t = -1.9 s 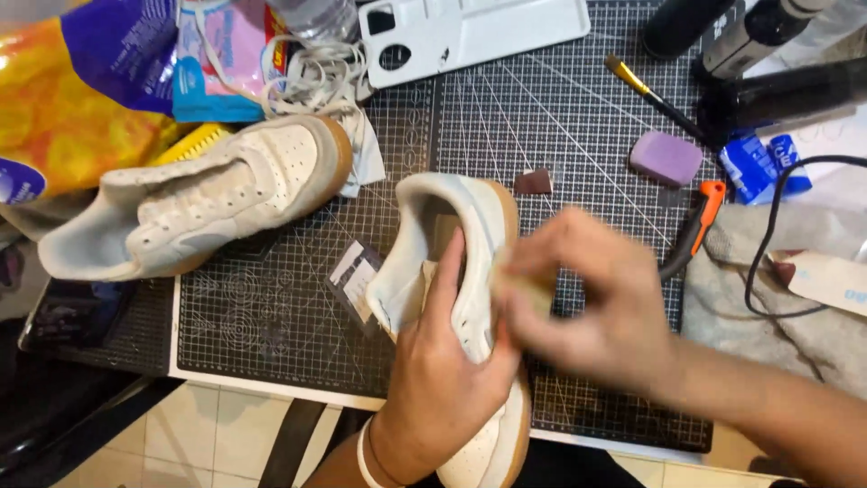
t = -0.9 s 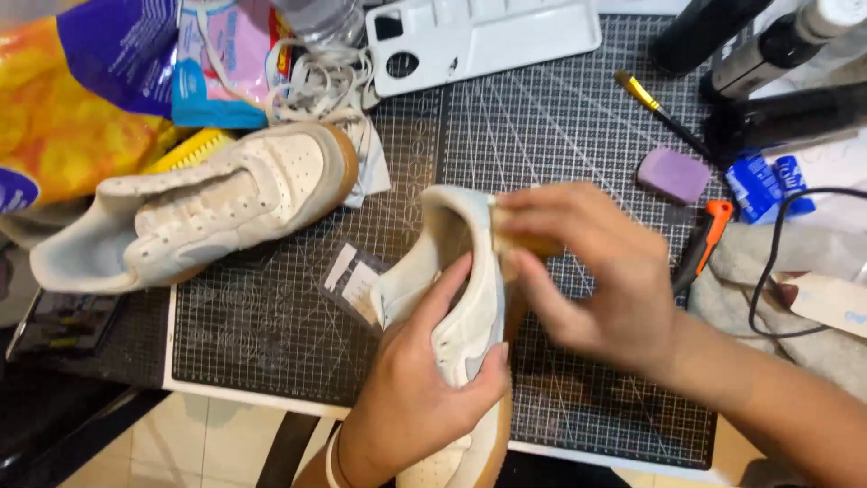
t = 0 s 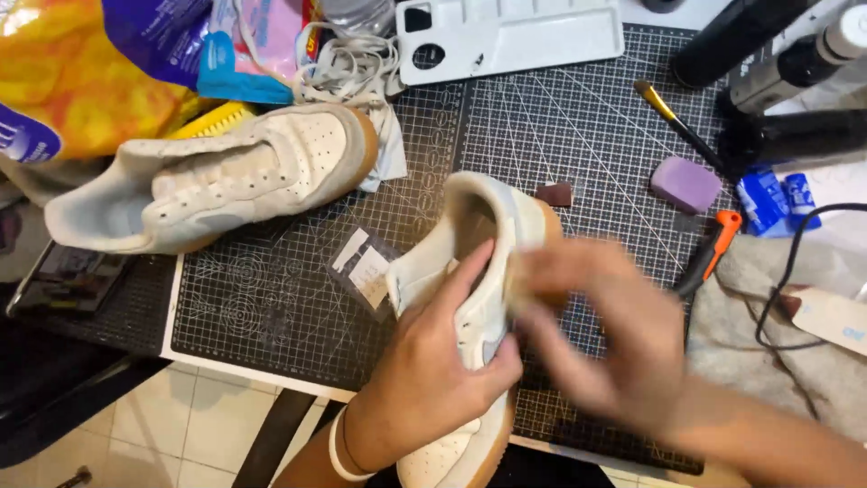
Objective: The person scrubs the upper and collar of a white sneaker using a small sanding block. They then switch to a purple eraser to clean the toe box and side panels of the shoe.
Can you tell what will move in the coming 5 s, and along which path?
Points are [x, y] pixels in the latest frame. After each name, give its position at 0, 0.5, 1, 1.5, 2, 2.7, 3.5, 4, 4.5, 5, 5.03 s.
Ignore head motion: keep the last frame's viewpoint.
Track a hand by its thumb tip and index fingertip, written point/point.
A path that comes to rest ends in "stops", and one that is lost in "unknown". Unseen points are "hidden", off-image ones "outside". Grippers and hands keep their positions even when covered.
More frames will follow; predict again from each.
white sneaker with gum sole: [474, 332] [480, 329] [486, 331] [485, 333] [474, 302] [470, 311] [470, 337] [470, 341] [465, 347] stops
tan sanding block: [528, 285] [497, 332] [506, 346] [530, 292] [535, 294] [537, 273] [531, 308] [515, 330] [492, 336] [518, 315] [531, 286]
left hand: [511, 344]/[490, 239] [515, 361]/[485, 241] [514, 362]/[503, 251] [514, 343]/[499, 247] [496, 333]/[477, 242] [493, 339]/[479, 241] [510, 349]/[492, 243] [508, 366]/[494, 250] [507, 369]/[501, 255] [500, 365]/[492, 264] [498, 358]/[489, 262]
right hand: [519, 303]/[522, 280] [503, 363]/[505, 323] [519, 374]/[513, 343] [534, 316]/[540, 280] [574, 329]/[572, 303] [534, 302]/[531, 267] [502, 336]/[505, 313] [494, 370]/[498, 341] [486, 380]/[488, 358] [498, 350]/[514, 319] [521, 305]/[533, 282]

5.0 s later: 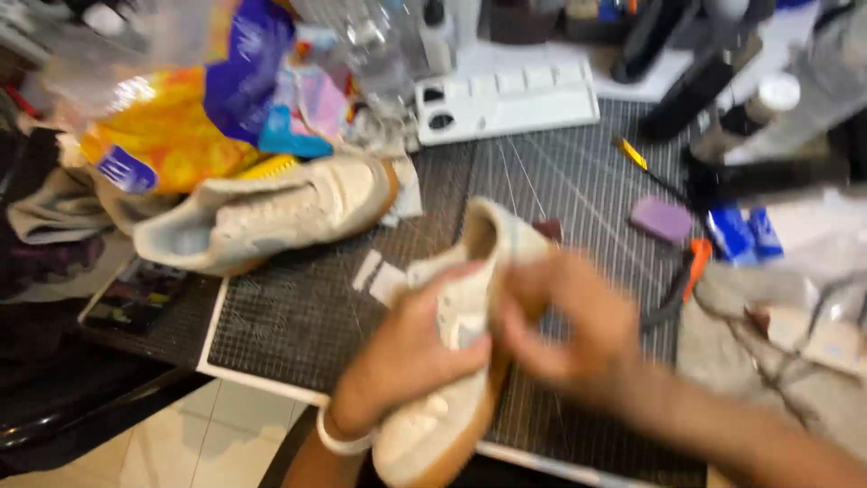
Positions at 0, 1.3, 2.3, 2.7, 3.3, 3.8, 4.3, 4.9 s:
white sneaker with gum sole: [463, 339] [447, 298] [445, 313] [452, 311] [456, 332] [465, 324] [484, 329] [490, 323]
tan sanding block: [522, 296] [610, 236] stops
left hand: [492, 351]/[485, 273] [434, 215]/[477, 224] [434, 235]/[468, 221] [436, 238]/[470, 223] [434, 244]/[472, 237] [505, 265]/[488, 276] [510, 317]/[508, 292] [546, 277]/[513, 285]
right hand: [508, 299]/[515, 277] [468, 361]/[450, 297] [473, 336]/[452, 269] [495, 263]/[487, 192] [484, 321]/[447, 277] [772, 260]/[718, 176] [720, 294]/[703, 230] [671, 242]/[676, 203]

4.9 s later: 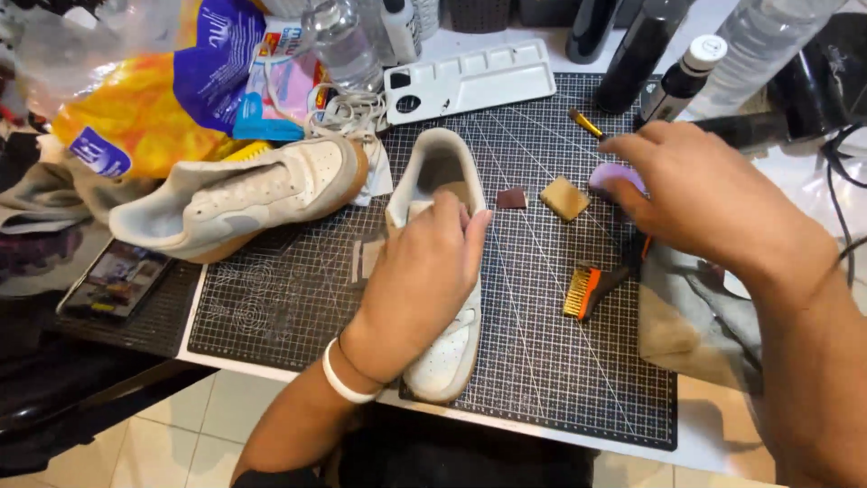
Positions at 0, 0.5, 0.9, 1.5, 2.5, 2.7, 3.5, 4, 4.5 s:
white sneaker with gum sole: [440, 264] [434, 241] [433, 244] [430, 252] [432, 242] stops
purple eraser: [616, 180] [581, 171] [538, 204] [536, 254] [496, 248] [504, 226] [505, 236] [502, 243] [490, 258]
left hand: [488, 217]/[459, 227] [472, 223]/[461, 238] [461, 214]/[460, 232] [454, 218]/[459, 240] [451, 217]/[452, 241] [455, 217]/[450, 242] [455, 221]/[450, 246] stops
right hand: [605, 183]/[609, 149] [560, 179]/[576, 146] [524, 162]/[503, 163] [511, 204]/[508, 211] [486, 186]/[485, 217] [502, 160]/[486, 193] [498, 168]/[490, 209] [490, 180]/[483, 216] [478, 196]/[482, 232]

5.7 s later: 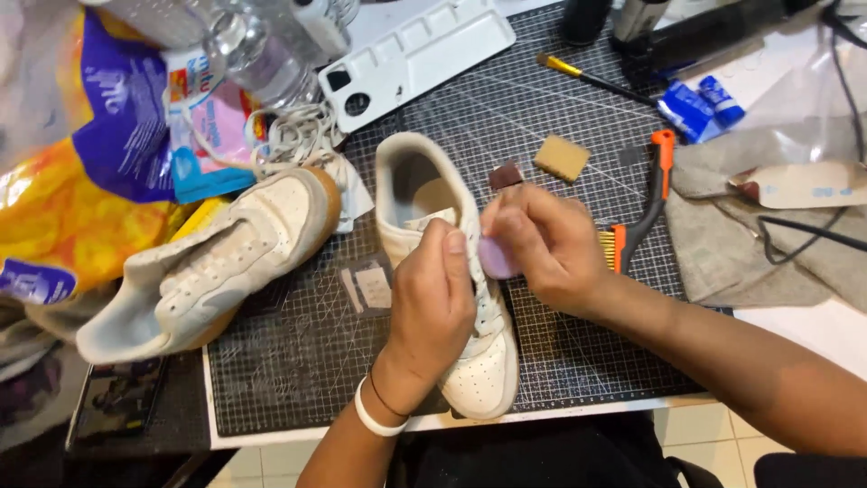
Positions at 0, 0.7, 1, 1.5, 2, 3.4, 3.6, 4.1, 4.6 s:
white sneaker with gum sole: [451, 275] [446, 272] [443, 270] [444, 268] [436, 273] [433, 259] stops
purple eraser: [501, 255] [491, 261] [482, 265] [488, 255] [525, 228] [498, 233] [499, 237] [494, 277] [495, 280]
left hand: [449, 233]/[464, 261] [449, 231]/[460, 259] [442, 227]/[458, 258] [444, 224]/[458, 254] [455, 232]/[456, 260] [441, 220]/[458, 257] [440, 217]/[452, 251] [450, 219]/[451, 237] [441, 212]/[447, 244]
right hand: [499, 208]/[495, 242] [481, 217]/[488, 255] [479, 227]/[483, 259] [495, 213]/[494, 248] [511, 271]/[508, 204] [485, 270]/[477, 208] [486, 275]/[479, 210] [489, 304]/[467, 262] [474, 300]/[472, 251]

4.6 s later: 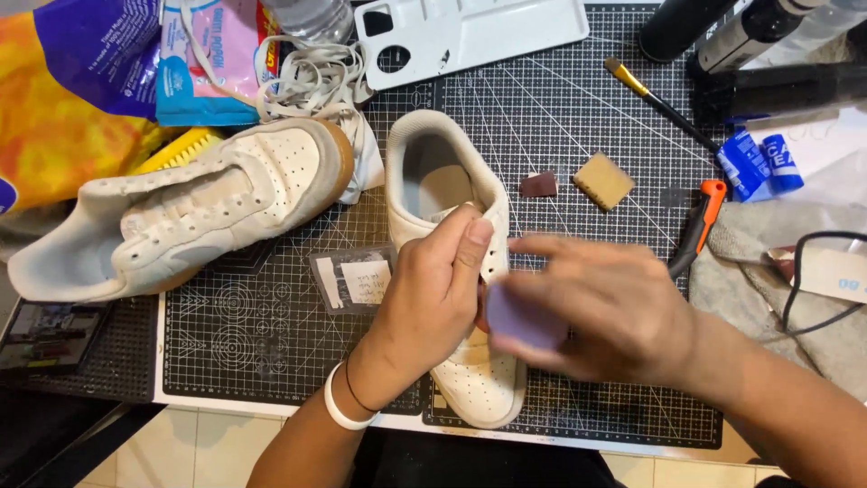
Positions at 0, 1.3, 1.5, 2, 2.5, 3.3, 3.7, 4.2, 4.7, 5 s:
white sneaker with gum sole: [458, 268] [454, 265] [450, 264] [454, 266] [460, 273] [467, 289] [483, 314] [481, 270] [470, 244] [462, 245]
purple eraser: [526, 317] [527, 308] [517, 319] [524, 347] [524, 342] [551, 347] [687, 342] [645, 310] [590, 301] [587, 298]
left hand: [483, 227]/[477, 261] [488, 239]/[481, 261] [487, 238]/[487, 253] [492, 240]/[480, 262] [494, 241]/[486, 262] [487, 239]/[500, 268] [549, 332]/[509, 317] [559, 263]/[547, 234] [550, 264]/[541, 238] [540, 252]/[533, 248]
right hand: [493, 331]/[509, 281] [498, 331]/[529, 313] [489, 353]/[514, 290] [495, 357]/[511, 320] [499, 362]/[513, 317] [517, 376]/[540, 315] [649, 349]/[681, 308] [641, 286]/[633, 278] [575, 273]/[566, 288] [564, 270]/[563, 287]

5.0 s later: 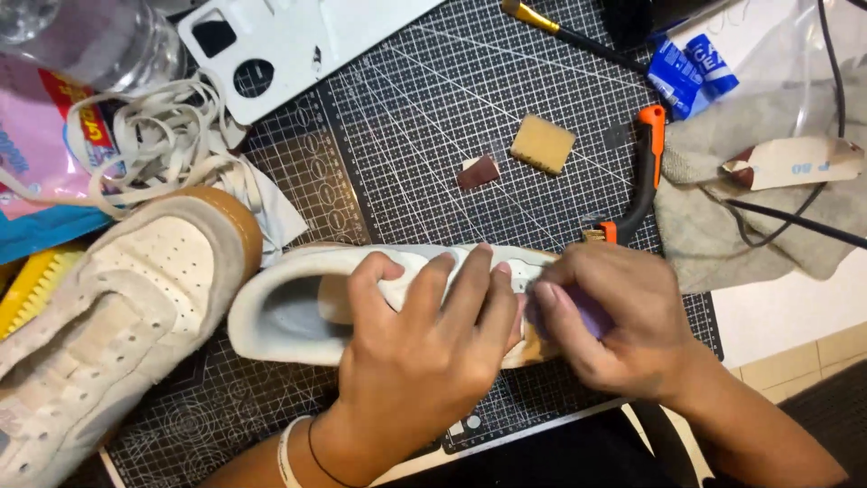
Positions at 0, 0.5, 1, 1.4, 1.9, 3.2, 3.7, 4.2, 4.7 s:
white sneaker with gum sole: [420, 305] [436, 315] [450, 317] [454, 329] [466, 343] [552, 435] [502, 360] [533, 382] [580, 376]
purple eraser: [576, 310] [595, 312] [598, 305] [589, 295] [609, 316] [612, 311] [631, 333] [632, 321] [600, 299]
small plastic bag with paper note: [311, 357] [311, 357] [311, 357] [311, 357] [311, 357] [311, 357] [494, 385] [365, 234] [433, 227]
left hand: [510, 280]/[499, 274] [520, 289]/[520, 251] [531, 283]/[524, 257] [531, 287]/[513, 260] [554, 302]/[523, 272] [521, 459]/[542, 422] [481, 433]/[549, 366] [521, 408]/[481, 438] [665, 458]/[540, 260]
right hand: [541, 288]/[544, 301] [565, 286]/[556, 306] [580, 272]/[575, 296] [577, 252]/[570, 271] [580, 276]/[581, 299] [585, 347]/[594, 282] [632, 341]/[597, 304] [630, 333]/[610, 282] [580, 314]/[600, 257]

